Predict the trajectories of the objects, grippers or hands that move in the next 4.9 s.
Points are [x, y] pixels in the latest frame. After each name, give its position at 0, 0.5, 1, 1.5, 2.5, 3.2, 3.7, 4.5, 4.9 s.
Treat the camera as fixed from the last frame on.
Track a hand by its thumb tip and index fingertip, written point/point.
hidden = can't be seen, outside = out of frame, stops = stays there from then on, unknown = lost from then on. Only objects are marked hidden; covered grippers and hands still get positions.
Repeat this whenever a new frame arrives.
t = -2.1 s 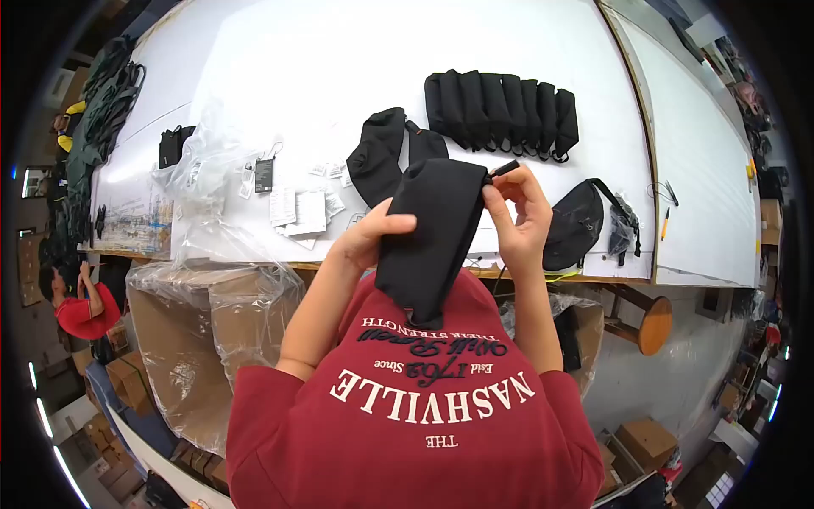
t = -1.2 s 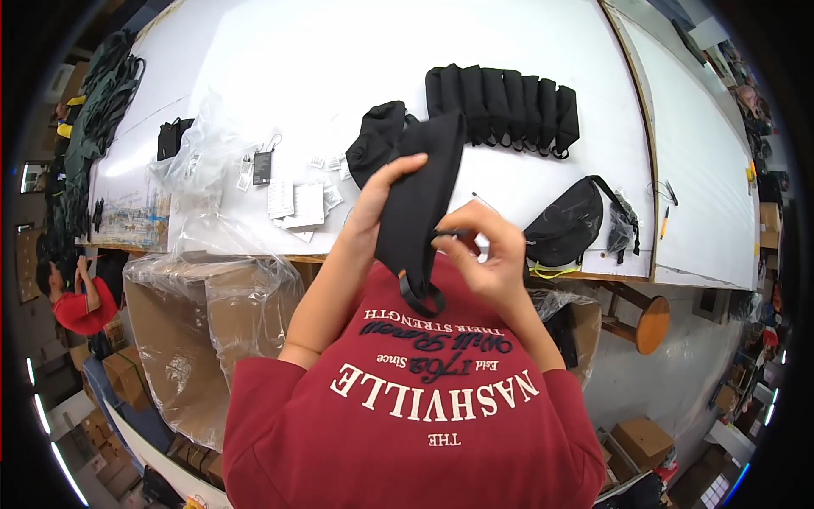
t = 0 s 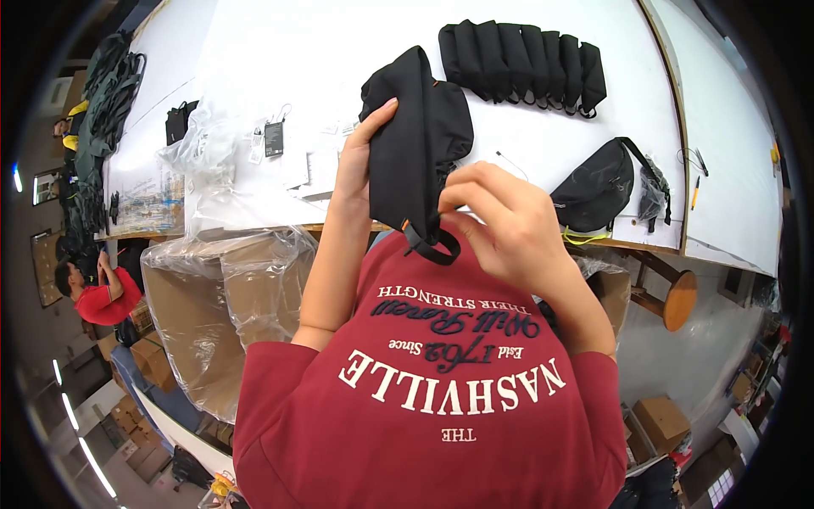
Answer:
black zippered pouch: [404, 146] [411, 138] [444, 194] [448, 248] [473, 297] [597, 97] [607, 89] [608, 81] [608, 81]
black tag string: hidden hidden hidden hidden hidden hidden hidden [442, 148] [497, 123]
left hand: [393, 108]/[417, 105] [382, 100]/[407, 96] [393, 185]/[358, 133] [391, 243]/[376, 231] [419, 279]/[396, 269] [374, 209]/[364, 204] [363, 186]/[361, 182] [436, 160]/[440, 167] [386, 156]/[377, 148]
right hand: [450, 219]/[455, 209] [464, 202]/[454, 166] [486, 203]/[494, 160] [523, 255]/[523, 242] [548, 286]/[554, 279] [603, 103]/[606, 110] [613, 101]/[621, 104] [452, 134]/[443, 138] [501, 123]/[489, 129]

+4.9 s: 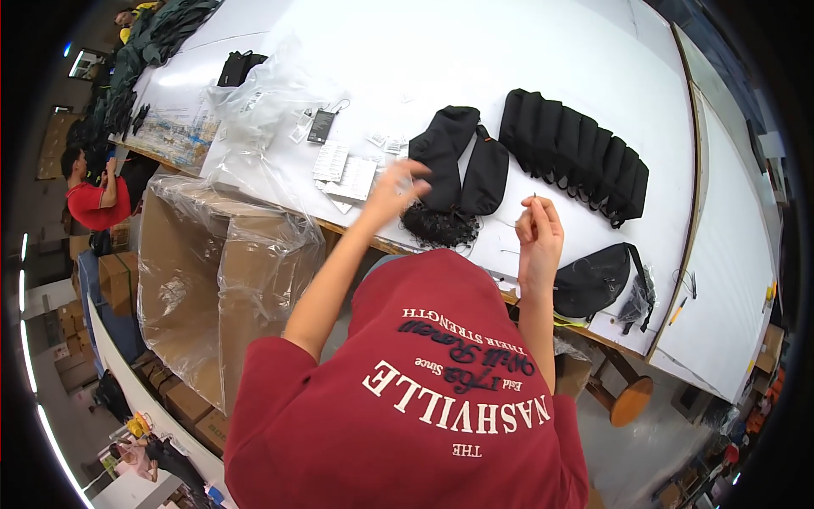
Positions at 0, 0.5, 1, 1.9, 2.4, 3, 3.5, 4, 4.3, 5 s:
black zippered pouch: [485, 176] [485, 176] [485, 176] [485, 176] [485, 176] [485, 176] [485, 183] [497, 218] [494, 218] [493, 224]
black and white hang tag: hidden [336, 170] [351, 175] [442, 217] [450, 243] [464, 223] [482, 224] [495, 252] [492, 259] [491, 268]
black tag string: [532, 201] [509, 218] [473, 231] [473, 197] [470, 217] [487, 201] [511, 212] [508, 221] [499, 229] [514, 235]
left hand: [420, 188]/[414, 177] [343, 175]/[342, 169] [354, 182]/[348, 170] [456, 215]/[468, 190] [462, 216]/[466, 217] [486, 192]/[484, 190] [494, 134]/[486, 137] [498, 214]/[507, 210] [492, 221]/[494, 224] [496, 232]/[497, 232]
right hand: [535, 202]/[523, 204] [515, 217]/[505, 222] [488, 219]/[480, 227] [473, 204]/[479, 209] [474, 218]/[474, 223] [492, 204]/[490, 210] [508, 220]/[503, 223] [509, 226]/[510, 227] [501, 236]/[504, 235] [523, 239]/[523, 226]

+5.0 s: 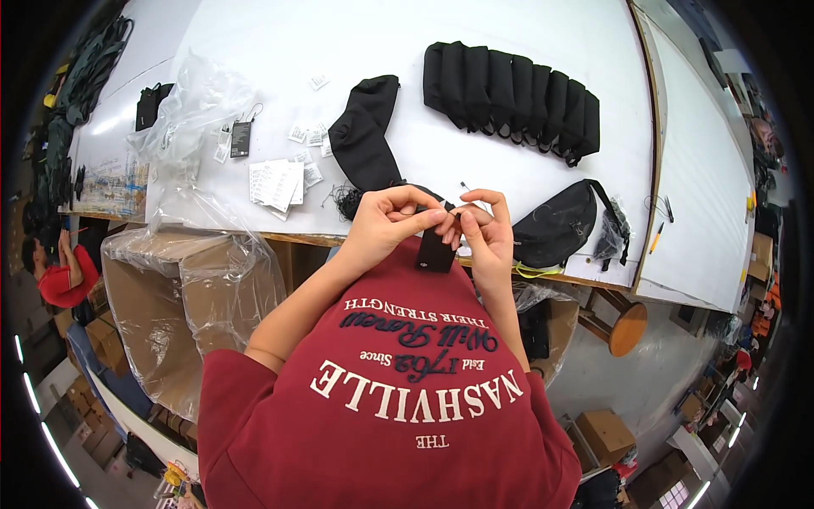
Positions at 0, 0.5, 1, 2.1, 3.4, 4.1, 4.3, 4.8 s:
black zippered pouch: [430, 201] [425, 223] [427, 216] [412, 202] [453, 230] [420, 246] [416, 249] [416, 253]
black tag string: [454, 210] [442, 208] [443, 213] [436, 231] hidden hidden hidden hidden
left hand: [433, 212]/[436, 210] [434, 210]/[432, 214] [433, 216]/[432, 219] [429, 235]/[426, 235] [440, 263]/[446, 242] [393, 269]/[414, 263] stops
right hand: [465, 213]/[463, 198] [448, 223]/[452, 203] [447, 225]/[450, 208] [440, 236]/[452, 223] [467, 239]/[475, 238] [471, 274]/[470, 265] [460, 286]/[461, 274] [457, 285]/[460, 276]

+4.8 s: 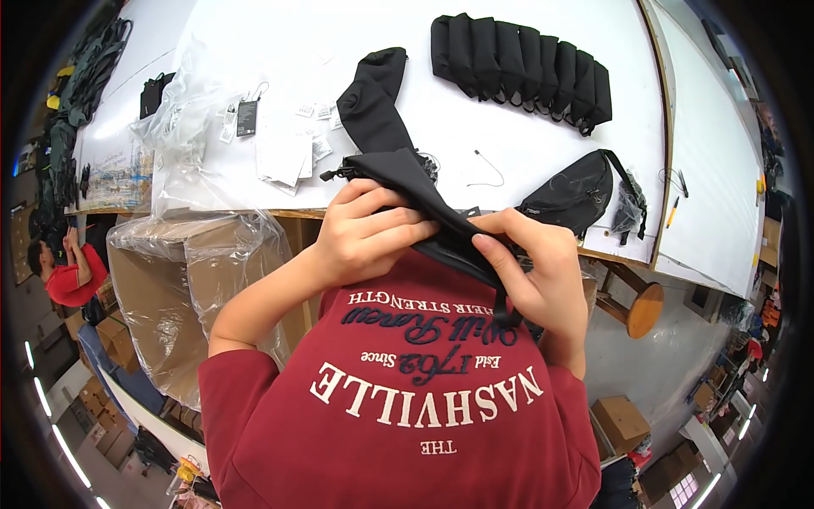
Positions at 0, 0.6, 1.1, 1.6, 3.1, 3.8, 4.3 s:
black zippered pouch: [432, 210] [420, 216] [421, 236] [442, 251] [448, 201] [408, 135] [409, 150]
black and white hang tag: hidden [490, 258] [628, 185] [520, 173] hidden hidden hidden
black tag string: hidden [467, 263] [536, 185] hidden hidden hidden hidden
left hand: [405, 232]/[430, 221] [396, 234]/[391, 218] [402, 254]/[413, 239] [424, 273]/[436, 262] [339, 90]/[335, 85] [400, 148]/[408, 119] [396, 143]/[402, 122]
right hand: [480, 237]/[482, 226] [481, 269]/[475, 225] [644, 237]/[612, 210] [532, 166]/[518, 197] [475, 238]/[490, 227] [446, 201]/[457, 195] [473, 182]/[467, 199]

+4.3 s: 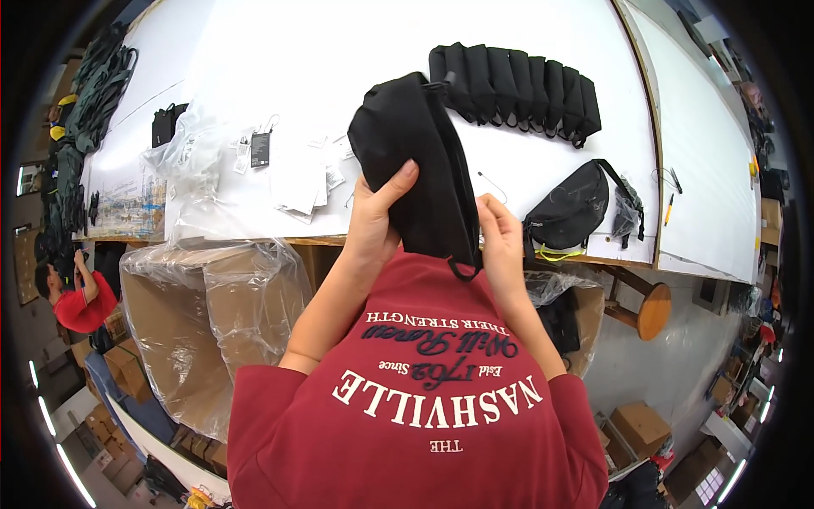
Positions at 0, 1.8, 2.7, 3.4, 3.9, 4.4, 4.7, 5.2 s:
black zippered pouch: [424, 172] [435, 189] [419, 238] [463, 254] [502, 236] [485, 251] [485, 256] [478, 273]
thread snips with yellow cord: hidden hidden [591, 242] [597, 288] [579, 217] [518, 241] [511, 247] [501, 259]
left hand: [413, 165]/[415, 146] [421, 152]/[438, 153] [430, 202]/[439, 204] [460, 289]/[468, 261] [485, 223]/[500, 187] [493, 259]/[484, 233] [483, 247]/[476, 239] [469, 245]/[476, 247]
right hand: [481, 198]/[477, 214] [467, 269]/[463, 262] [586, 237]/[590, 238] [599, 279]/[601, 275] [574, 237]/[568, 208] [496, 268]/[504, 251] [493, 273]/[501, 255] [482, 287]/[498, 270]

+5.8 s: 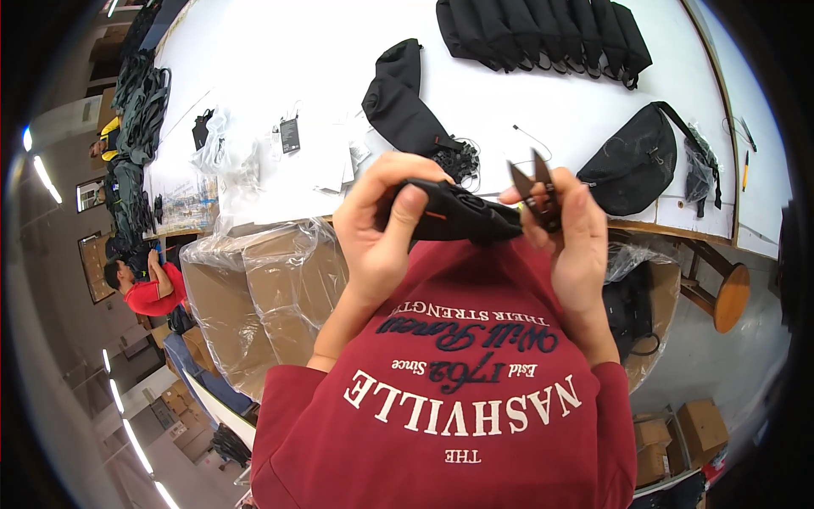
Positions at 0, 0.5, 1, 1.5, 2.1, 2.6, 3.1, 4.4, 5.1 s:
black zippered pouch: [458, 214] [460, 261] [450, 280] [457, 290] [437, 223] [507, 199] [548, 153] [563, 163] [554, 149]
thread snips with yellow cord: [538, 191] [534, 197] [517, 227] [572, 240] [662, 205] hidden hidden hidden hidden
left hand: [428, 190]/[434, 180] [396, 180]/[424, 184] [397, 201]/[423, 214] [393, 213]/[423, 218] [350, 173]/[367, 148] [456, 200]/[445, 180] [490, 197]/[482, 146] [423, 146]/[423, 139] [507, 140]/[512, 157]
right hand: [573, 187]/[519, 191] [520, 220]/[542, 170] [507, 250]/[525, 206] [562, 261]/[586, 196] [662, 211]/[665, 210] [546, 242]/[579, 169] [562, 156]/[564, 131] [610, 164]/[613, 161] [588, 167]/[584, 134]

